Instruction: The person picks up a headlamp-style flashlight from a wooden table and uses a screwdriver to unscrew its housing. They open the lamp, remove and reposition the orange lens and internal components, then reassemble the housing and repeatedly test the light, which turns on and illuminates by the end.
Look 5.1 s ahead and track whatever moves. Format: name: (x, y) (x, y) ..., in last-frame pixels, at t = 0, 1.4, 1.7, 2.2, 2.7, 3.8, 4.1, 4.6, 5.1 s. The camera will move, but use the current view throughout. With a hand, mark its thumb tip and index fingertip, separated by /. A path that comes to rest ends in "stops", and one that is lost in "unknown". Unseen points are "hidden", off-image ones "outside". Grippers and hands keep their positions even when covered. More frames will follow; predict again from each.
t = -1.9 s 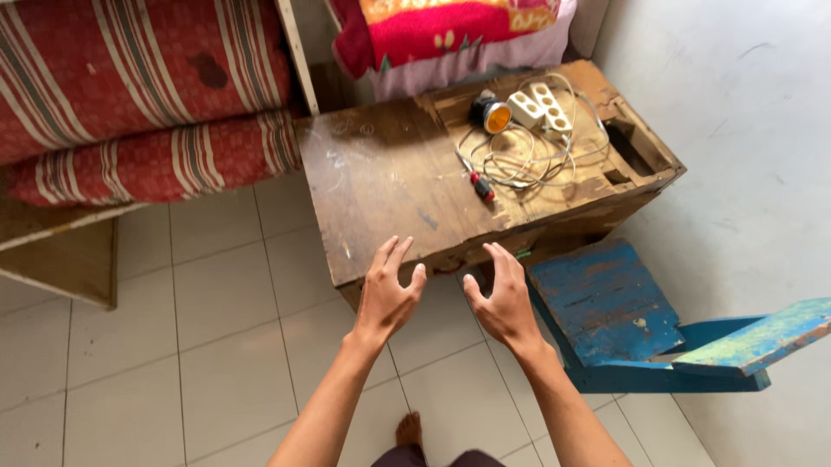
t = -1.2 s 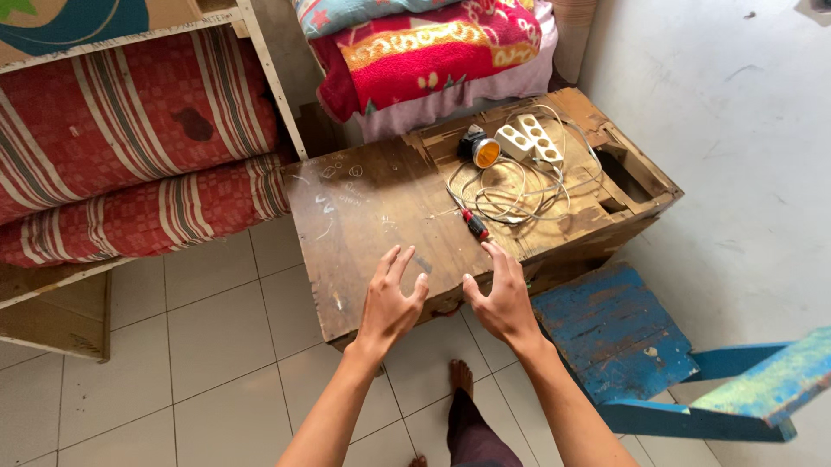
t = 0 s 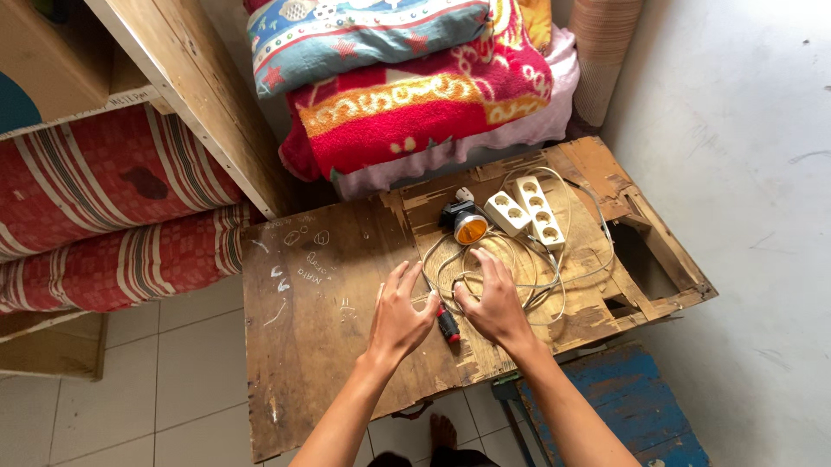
black headlamp housing: (462, 219) (462, 219) (462, 219) (467, 222) (459, 217) (397, 240) (394, 246) (390, 246) (382, 255)
red and black screwdriver: (445, 320) (445, 320) (445, 320) (445, 320) (445, 320) (445, 320) (439, 310) (439, 313) (447, 259)
round orange lens with silver rim: (471, 230) (471, 230) (471, 230) (474, 233) (468, 227) (415, 241) (411, 250) (406, 250) (383, 272)
left hand: (436, 294)/(417, 261) (425, 241)/(411, 216) (435, 233)/(423, 212) (456, 202)/(445, 196) (443, 199)/(441, 193) (374, 205)/(392, 218) (369, 209)/(396, 215) (354, 217)/(383, 222) (347, 212)/(385, 219)
right hand: (459, 284)/(475, 250) (447, 238)/(464, 211) (458, 226)/(474, 200) (455, 227)/(486, 199) (450, 222)/(475, 193) (431, 262)/(437, 266) (431, 315)/(443, 294) (434, 321)/(450, 307) (440, 266)/(442, 262)

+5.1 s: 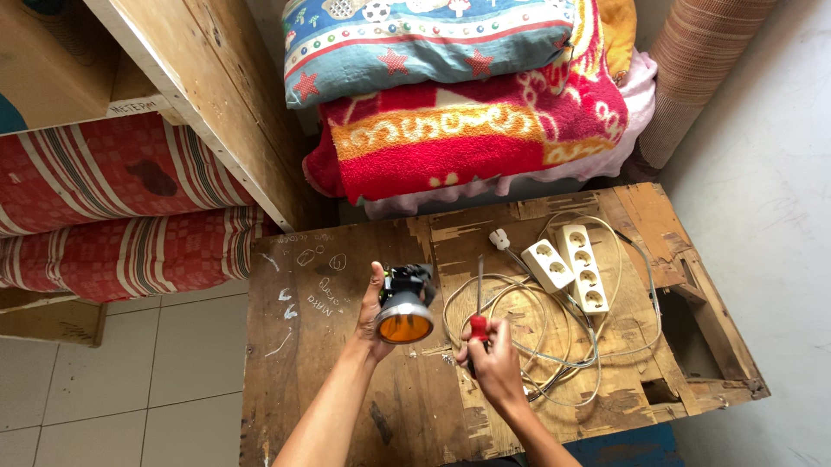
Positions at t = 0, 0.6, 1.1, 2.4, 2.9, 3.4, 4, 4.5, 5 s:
black headlamp housing: (405, 304) (424, 311) (434, 307) (403, 297) (403, 302) stops
red and black screwdriver: (479, 327) (475, 328) (491, 340) (491, 338) (493, 343) (486, 341) (481, 319) (491, 317) (483, 325)
round orange lens with silver rim: (404, 327) (422, 336) (432, 332) (396, 318) (396, 324) stops
left hand: (374, 264)/(415, 270) (403, 260)/(441, 273) (408, 279)/(443, 268) (386, 258)/(423, 261) (395, 265)/(420, 267) (392, 264)/(412, 271) (381, 264)/(407, 273) (386, 268)/(409, 279) (385, 265)/(415, 280)
right hand: (471, 338)/(474, 330) (441, 344)/(448, 321) (450, 346)/(463, 325) (495, 357)/(498, 333) (500, 356)/(492, 339) (483, 350)/(481, 333) (512, 318)/(505, 306) (521, 330)/(520, 317) (511, 329)/(500, 318)

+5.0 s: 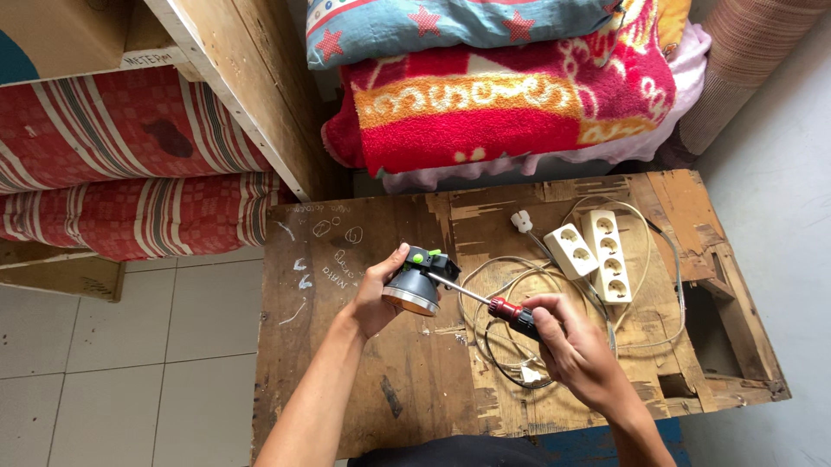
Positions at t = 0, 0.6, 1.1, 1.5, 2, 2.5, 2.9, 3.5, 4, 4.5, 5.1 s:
round orange lens with silver rim: (409, 304) (409, 306) (411, 308) (414, 308) (418, 310) (418, 309) (419, 308) (415, 305) (417, 308) (416, 309) (420, 288)
left hand: (405, 243)/(435, 259) (404, 247)/(435, 265) (407, 251)/(439, 267) (410, 249)/(442, 267) (413, 249)/(445, 267) (407, 269)/(436, 267) (413, 268)/(439, 270) (409, 268)/(435, 266) (411, 270)/(437, 267) (410, 268)/(437, 267) (399, 258)/(421, 243)
right hand: (535, 317)/(523, 304) (515, 328)/(518, 309) (541, 307)/(537, 302) (533, 323)/(538, 302) (538, 330)/(543, 295) (540, 320)/(542, 301) (549, 312)/(551, 293) (550, 311)/(536, 299) (533, 335)/(535, 303) (542, 318)/(535, 304) (532, 309)/(520, 302)

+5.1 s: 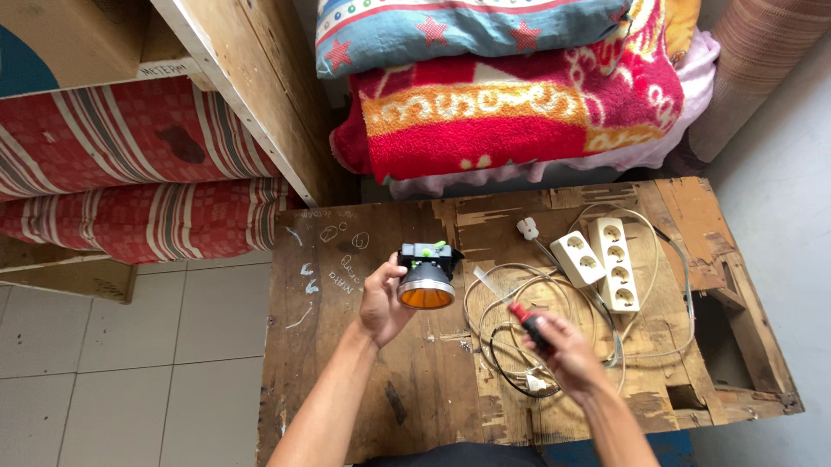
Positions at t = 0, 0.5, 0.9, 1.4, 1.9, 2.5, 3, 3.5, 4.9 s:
black headlamp housing: (426, 275) (449, 276) (455, 277) (472, 287) (474, 287) (477, 284) (475, 286) (458, 298) (441, 332)
red and black screwdriver: (525, 318) (475, 349) (483, 353) stops
round orange lens with silver rim: (426, 296) (457, 298) (472, 293) (495, 296) (501, 298) (500, 295) (500, 295) (488, 299) (468, 319)
left hand: (405, 266)/(427, 250) (439, 278)/(430, 251) (451, 284)/(430, 260) (449, 281)/(452, 255) (455, 287)/(459, 252) (456, 284)/(460, 250) (453, 289)/(457, 252) (465, 337)/(458, 260) (453, 364)/(463, 328)
right hand: (538, 318)/(526, 311) (470, 363)/(484, 346) (456, 349)/(483, 313) (470, 322)/(499, 264) (478, 326)/(497, 266) (474, 323)/(501, 263) (476, 329)/(496, 263) (472, 315)/(488, 275) (461, 357)/(450, 282)

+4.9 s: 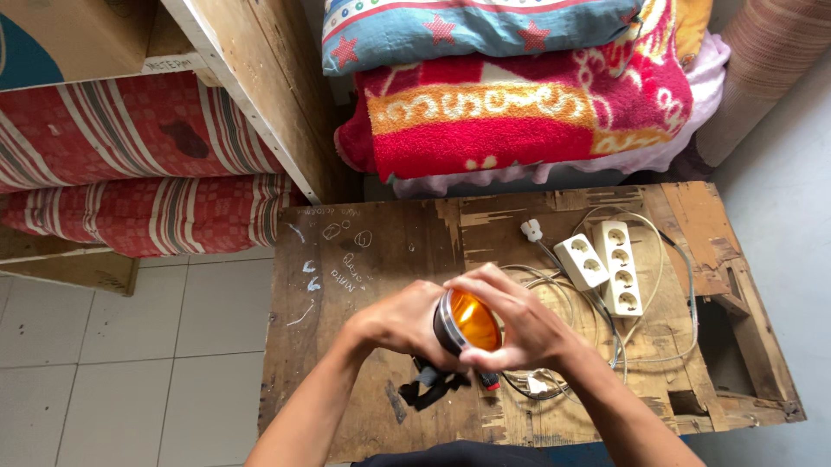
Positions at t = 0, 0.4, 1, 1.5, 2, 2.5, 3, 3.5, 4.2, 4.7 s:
black headlamp housing: (444, 335) (434, 368) (437, 346) (445, 323) (445, 311) (443, 315) (441, 310) (440, 311) (435, 308) (431, 304)
round orange lens with silver rim: (471, 322) (465, 358) (461, 337) (471, 317) (465, 308) (462, 314) (461, 310) (461, 308) (473, 308) (508, 296)
left hand: (456, 367)/(465, 330) (441, 395)/(481, 349) (439, 382)/(442, 357) (449, 361)/(453, 301) (458, 344)/(457, 299) (464, 348)/(460, 292) (456, 343)/(453, 290) (460, 339)/(458, 284) (462, 344)/(454, 283) (450, 333)/(440, 281)
right hand: (463, 361)/(454, 284) (478, 403)/(440, 326) (457, 376)/(442, 299) (473, 356)/(450, 285) (470, 361)/(432, 296) (467, 351)/(438, 279) (448, 348)/(437, 273) (447, 360)/(439, 263) (470, 348)/(461, 273) (532, 305)/(492, 266)

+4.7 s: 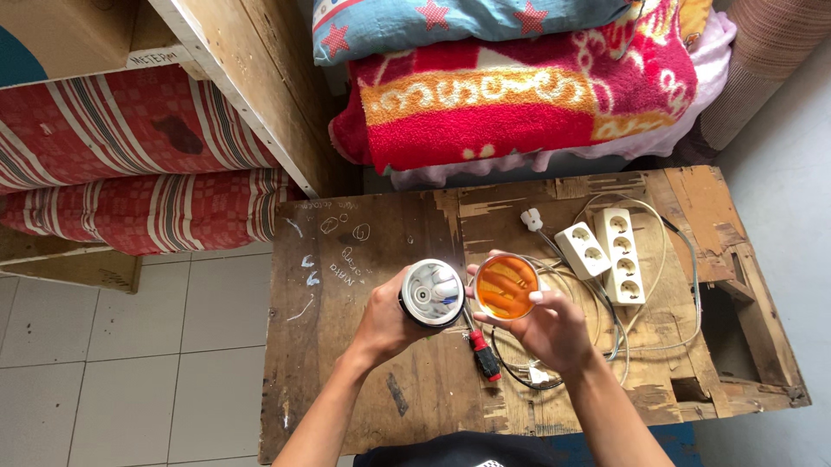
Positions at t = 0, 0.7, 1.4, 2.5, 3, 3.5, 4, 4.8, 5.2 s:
black headlamp housing: (428, 296) (425, 297) (426, 298) (425, 287) (433, 289) (446, 289) (471, 304) (493, 293) (494, 291)
round orange lens with silver rim: (506, 287) (470, 317) (441, 350) (438, 350) (438, 350) (438, 350) hidden hidden hidden
silver reflector cone: (432, 292) (426, 294) (427, 295) (441, 284) (458, 286) (487, 287) (532, 316) (569, 317) (574, 313)
left hand: (449, 324)/(437, 272) (447, 323)/(432, 274) (449, 322)/(429, 261) (450, 300)/(425, 251) (459, 303)/(431, 255) (465, 298)/(436, 246) (483, 304)/(452, 250) (510, 292)/(468, 228) (506, 295)/(474, 231)
right hand: (531, 295)/(490, 256) (471, 314)/(472, 301) (453, 346)/(456, 322) (447, 317)/(445, 304) (471, 314)/(474, 306) (495, 324)/(514, 312) (531, 346)/(568, 348) (553, 343)/(606, 357) (562, 341)/(602, 351)

